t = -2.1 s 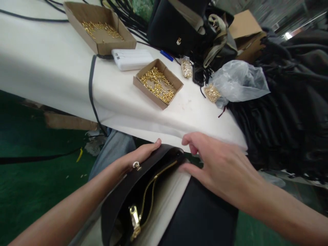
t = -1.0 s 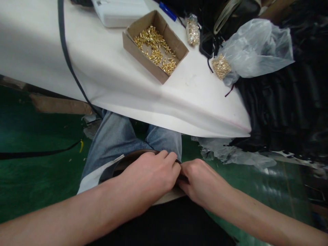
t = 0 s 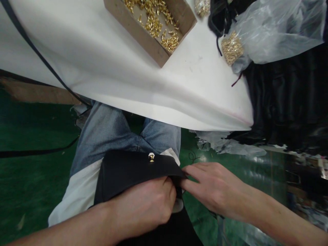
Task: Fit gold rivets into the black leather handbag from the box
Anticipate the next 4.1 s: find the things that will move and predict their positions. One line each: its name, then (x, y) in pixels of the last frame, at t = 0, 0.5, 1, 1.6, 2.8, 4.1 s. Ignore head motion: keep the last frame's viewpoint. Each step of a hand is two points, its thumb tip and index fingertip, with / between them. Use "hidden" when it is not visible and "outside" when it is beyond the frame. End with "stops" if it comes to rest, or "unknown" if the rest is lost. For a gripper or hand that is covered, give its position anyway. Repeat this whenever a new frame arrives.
black leather handbag: (141, 184) (141, 183) (142, 182) (145, 181) (143, 176) (141, 177)
left hand: (164, 194)/(165, 194) (171, 203)/(172, 195) (168, 203)/(171, 194) (168, 195)/(172, 193) (177, 198)/(171, 197) (177, 198)/(171, 199)
right hand: (188, 182)/(188, 191) (181, 187)/(188, 196) (182, 194)/(189, 201) (185, 193)/(184, 195) (189, 174)/(186, 181) (191, 175)/(183, 180)

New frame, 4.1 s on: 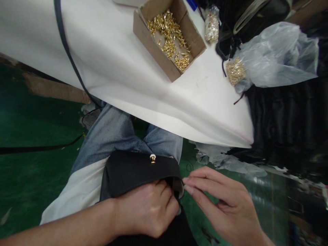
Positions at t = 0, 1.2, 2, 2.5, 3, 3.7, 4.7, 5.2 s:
black leather handbag: (141, 181) (143, 183) (149, 180) (148, 178) (133, 177) (135, 177) (136, 176) (139, 173)
left hand: (175, 207)/(168, 207) (174, 208)/(169, 206) (182, 202)/(176, 201) (177, 196)/(172, 194) (156, 198)/(152, 205) (160, 200)/(155, 200) (161, 201)/(154, 201) (165, 198)/(158, 192)
right hand: (191, 185)/(183, 188) (192, 205)/(175, 200) unknown

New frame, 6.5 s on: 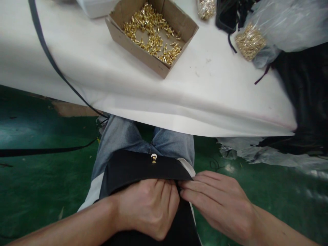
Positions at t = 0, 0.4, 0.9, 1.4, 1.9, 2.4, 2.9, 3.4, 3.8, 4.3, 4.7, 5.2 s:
black leather handbag: (145, 179) (146, 176) (147, 176) (146, 179) (148, 192) (158, 205) (144, 215) (138, 180) (131, 175) (127, 175) (125, 166) (128, 165)
left hand: (175, 203)/(173, 191) (174, 201)/(172, 193) (176, 201)/(174, 190) (175, 204)/(170, 202) (185, 195)/(178, 195) (192, 199)/(184, 205) (179, 183)/(170, 192) (173, 181)/(171, 178) (176, 210)/(182, 210) (166, 176)/(182, 202) (158, 187)/(162, 205) (162, 185)/(165, 204)
right hand: (192, 197)/(180, 198) (194, 197)/(182, 197) (192, 192)/(185, 201) (194, 196)/(194, 211) (191, 186)/(185, 186) (181, 187)/(179, 169) (192, 177)/(190, 187) (193, 172)/(187, 179) (186, 172)/(184, 180) (178, 181)/(180, 190) (168, 190)/(164, 196) (174, 190)/(171, 200)

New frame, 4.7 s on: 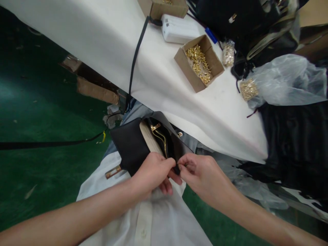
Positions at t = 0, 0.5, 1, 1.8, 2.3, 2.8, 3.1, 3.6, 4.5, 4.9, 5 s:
black leather handbag: (151, 145) (153, 145) (154, 148) (152, 148) (152, 147) (153, 148) (152, 151) stops
left hand: (175, 166)/(178, 177) (178, 165)/(182, 175) (181, 169)/(176, 174) (178, 171)/(176, 178) (180, 171)/(178, 178) (183, 170)/(181, 186) (183, 178)/(183, 192) (180, 178)/(183, 193) (178, 179)/(175, 187) (186, 197)/(179, 195) (184, 200)/(179, 199)
right hand: (184, 168)/(180, 172) (188, 169)/(185, 176) (192, 174)/(189, 179) (193, 178)/(183, 181) (197, 187)/(185, 185) (195, 184)/(186, 182) (197, 189)/(185, 187) (195, 193)/(184, 190) (195, 190)/(184, 188) (194, 182)/(187, 182) (194, 182)/(188, 182)

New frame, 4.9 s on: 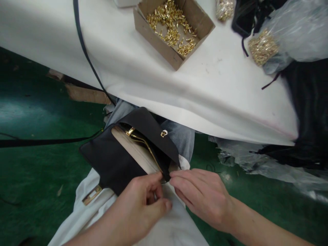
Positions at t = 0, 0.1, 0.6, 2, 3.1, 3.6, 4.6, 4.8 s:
black leather handbag: (132, 152) (131, 152) (132, 148) (186, 159) (181, 163) stops
left hand: (171, 204)/(162, 201) (170, 205)/(166, 203) (173, 178)/(164, 192) (160, 150)/(157, 152) (145, 158)/(145, 169) (143, 154)/(144, 147) (157, 142)/(165, 144) (157, 141)/(164, 144)
right hand: (179, 186)/(171, 185) (179, 186)/(172, 186) (161, 165)/(164, 162) (166, 155)/(167, 160) (153, 151)/(159, 156) (155, 151)/(160, 157) (159, 149)/(165, 156) (157, 149)/(163, 155)

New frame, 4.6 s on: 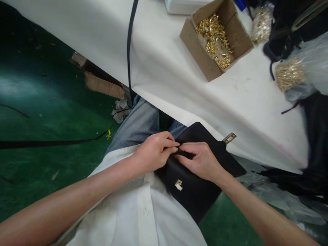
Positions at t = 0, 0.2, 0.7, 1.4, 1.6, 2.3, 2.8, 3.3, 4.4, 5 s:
black leather handbag: (197, 172) (197, 171) (192, 171) (192, 170) (191, 170) (190, 171) (191, 171) (191, 173) (189, 173) (188, 173)
left hand: (175, 147)/(183, 150) (175, 146)/(182, 150) (175, 147)/(180, 150) (173, 148)/(183, 150) (171, 148)/(181, 150) (174, 152)/(180, 153) (175, 152)/(181, 154) (176, 154)/(181, 155) (176, 153)/(182, 155) (178, 151)/(183, 153)
right hand: (176, 154)/(181, 162) (174, 153)/(178, 160) (180, 153)/(183, 166) (178, 155)/(182, 163) (177, 156)/(180, 163) (178, 160)/(181, 161) (176, 160)/(181, 162) (179, 159)/(189, 167) (178, 161)/(184, 163) (178, 160)/(187, 164)

